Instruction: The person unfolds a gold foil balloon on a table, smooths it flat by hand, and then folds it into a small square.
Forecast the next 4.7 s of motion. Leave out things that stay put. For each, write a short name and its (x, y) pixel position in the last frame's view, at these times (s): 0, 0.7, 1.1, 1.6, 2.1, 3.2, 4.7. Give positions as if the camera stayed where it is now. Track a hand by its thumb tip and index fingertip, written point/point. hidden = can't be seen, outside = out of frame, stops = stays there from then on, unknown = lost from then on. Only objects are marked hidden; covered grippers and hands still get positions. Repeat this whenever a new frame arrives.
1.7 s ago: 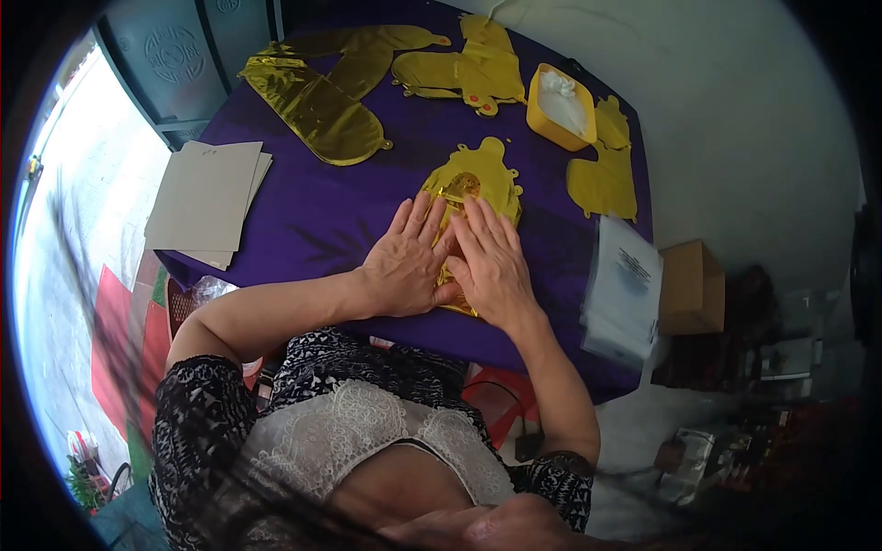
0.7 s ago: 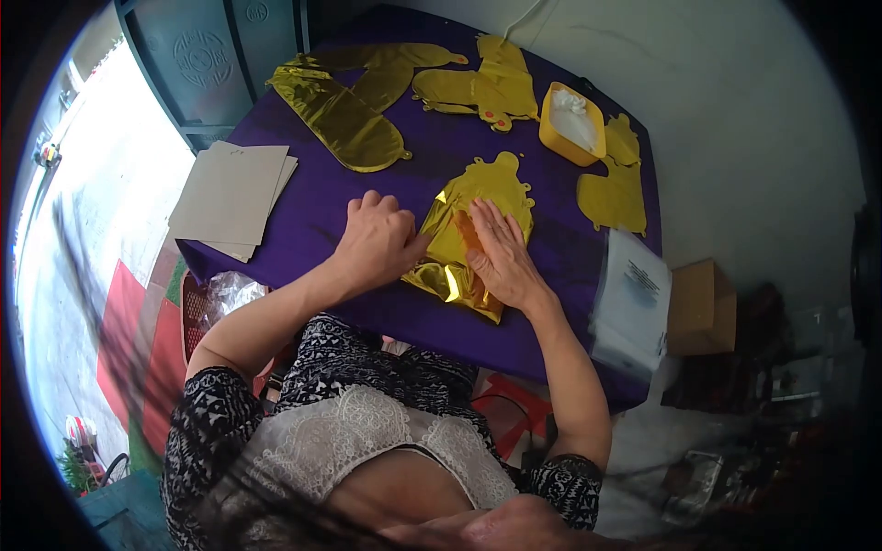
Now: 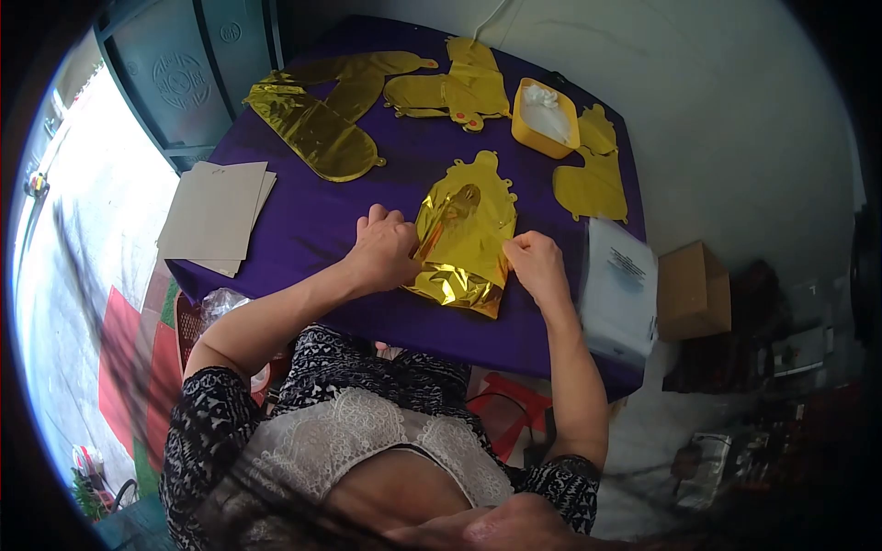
gold foil balloon: (466, 237) (486, 230) (463, 261) (455, 275) (464, 272) stops
left hand: (412, 268)/(405, 252) (420, 235)/(421, 226) (388, 270)/(399, 267) (414, 260)/(427, 213) (426, 283)/(437, 225) (416, 256)/(436, 211) (408, 310)/(438, 233)
right hand: (508, 246)/(517, 239) (490, 285)/(495, 273) (472, 337)/(460, 315) (539, 352)/(552, 329) (537, 351)/(547, 339) (489, 309)/(489, 288) (546, 314)/(557, 315)

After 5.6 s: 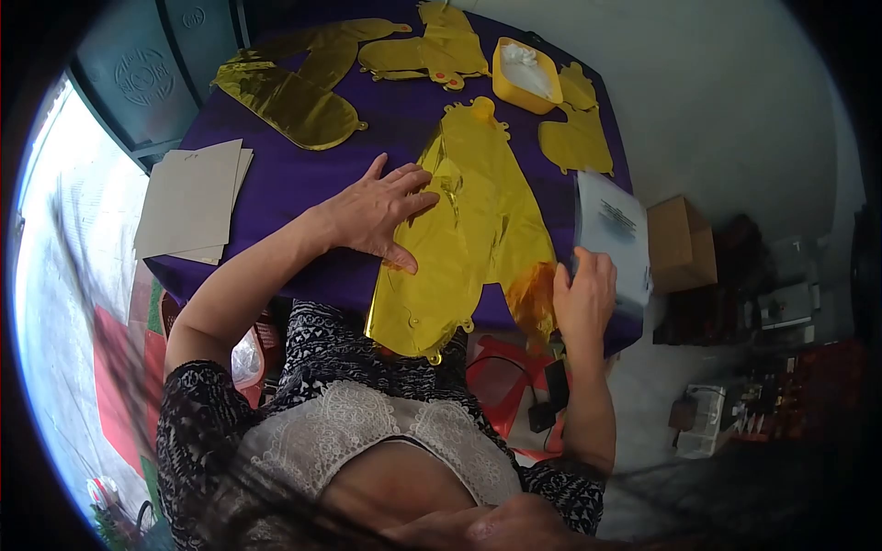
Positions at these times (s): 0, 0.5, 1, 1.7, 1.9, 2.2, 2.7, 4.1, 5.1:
gold foil balloon: (462, 231) (465, 233) (469, 233) (470, 233) (469, 230) (469, 230) (468, 230) (450, 231) (442, 235)
left hand: (409, 274)/(430, 194) (409, 277)/(431, 195) (412, 277)/(433, 196) (412, 277)/(433, 195) (411, 276)/(433, 194) (412, 278)/(433, 196) (413, 278)/(433, 196) (399, 258)/(433, 194) unknown
right hand: (560, 266)/(573, 253) (456, 325)/(446, 340) (461, 321)/(459, 342) (545, 303)/(553, 311) (554, 299)/(566, 299) (556, 297)/(564, 299) (557, 282)/(550, 270) (489, 266)/(490, 224) (451, 281)/(469, 200)

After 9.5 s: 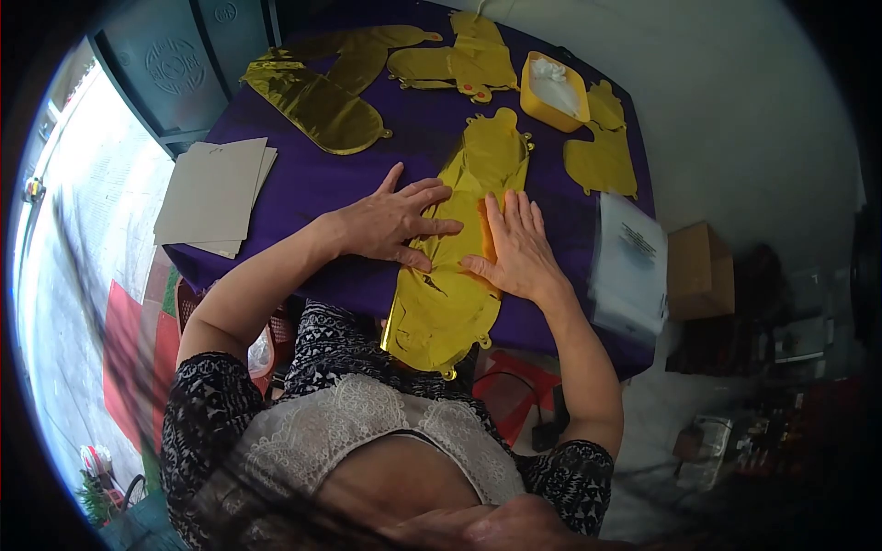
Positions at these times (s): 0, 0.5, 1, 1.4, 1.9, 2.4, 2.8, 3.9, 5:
gold foil balloon: (464, 241) (462, 242) (462, 242) (457, 244) (458, 245) (460, 247) (462, 248) (469, 251) (462, 271)
left hand: (427, 273)/(454, 228) (447, 223)/(469, 182) (456, 163)/(469, 153) (407, 228)/(432, 219) (410, 235)/(431, 226) (405, 245)/(433, 235) (404, 251)/(436, 250) (392, 269)/(435, 253) (402, 278)/(408, 271)

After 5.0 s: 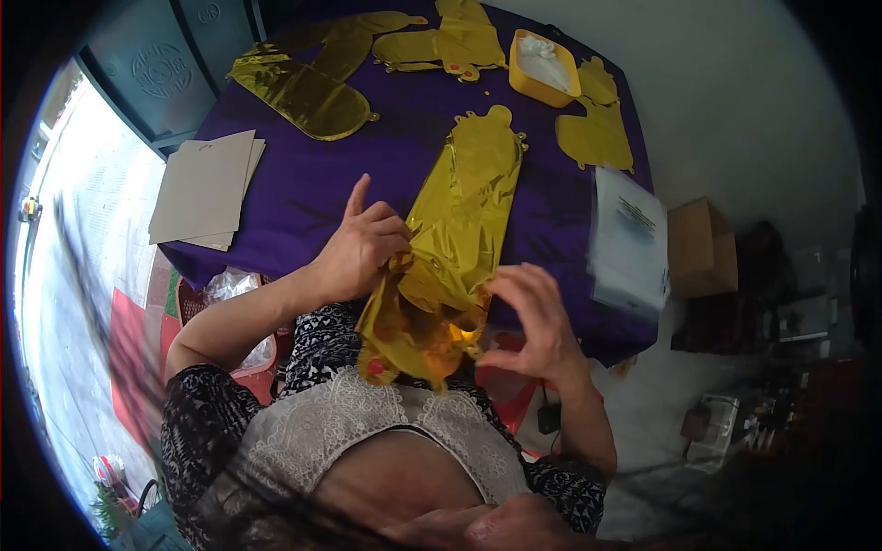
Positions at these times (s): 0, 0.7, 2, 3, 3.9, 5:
gold foil balloon: (455, 248) (452, 242) (459, 186) (468, 180) (462, 194) (438, 318)
left hand: (395, 259)/(401, 251) (384, 265)/(396, 254) (400, 232)/(388, 239) (469, 242)/(468, 182) (455, 235)/(462, 183) (339, 307)/(353, 288)
right hand: (481, 339)/(494, 281) (485, 301)/(484, 293) (466, 273)/(482, 221) (447, 302)/(450, 245) (541, 174)/(529, 171) (461, 364)/(445, 353)

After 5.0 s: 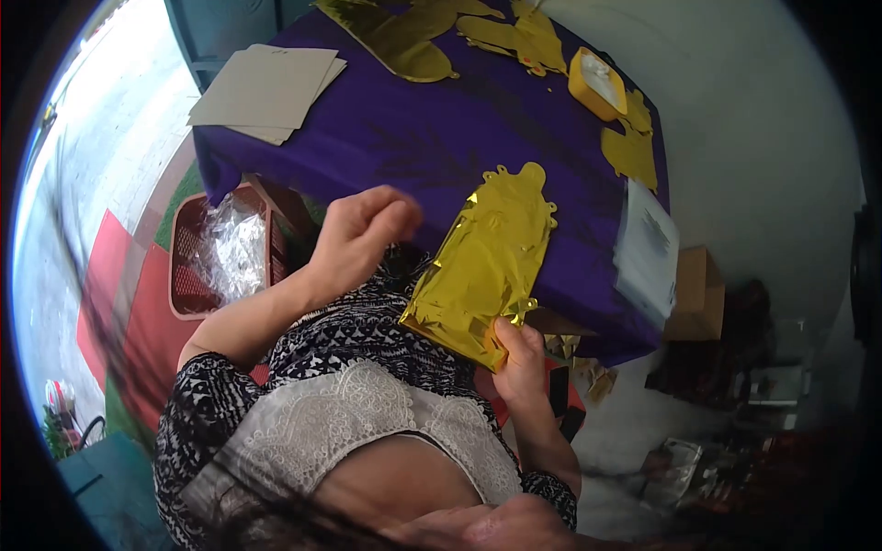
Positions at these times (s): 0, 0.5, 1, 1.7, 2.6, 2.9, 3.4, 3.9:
gold foil balloon: (485, 269) (464, 269) (448, 266) (441, 260) (443, 264) (443, 261) stops
left hand: (410, 217)/(420, 209) (396, 255)/(413, 273) (415, 256)/(423, 257) (403, 253)/(413, 254) (402, 255)/(411, 257) (401, 256)/(409, 260) (400, 252)/(410, 257) (400, 252)/(406, 254)
right hand: (500, 320)/(485, 307) (475, 326)/(462, 313) (456, 324)/(444, 329) (494, 308)/(484, 300) (477, 306)/(470, 307) (480, 305)/(470, 308) (468, 309)/(457, 310) (477, 309)/(462, 306)

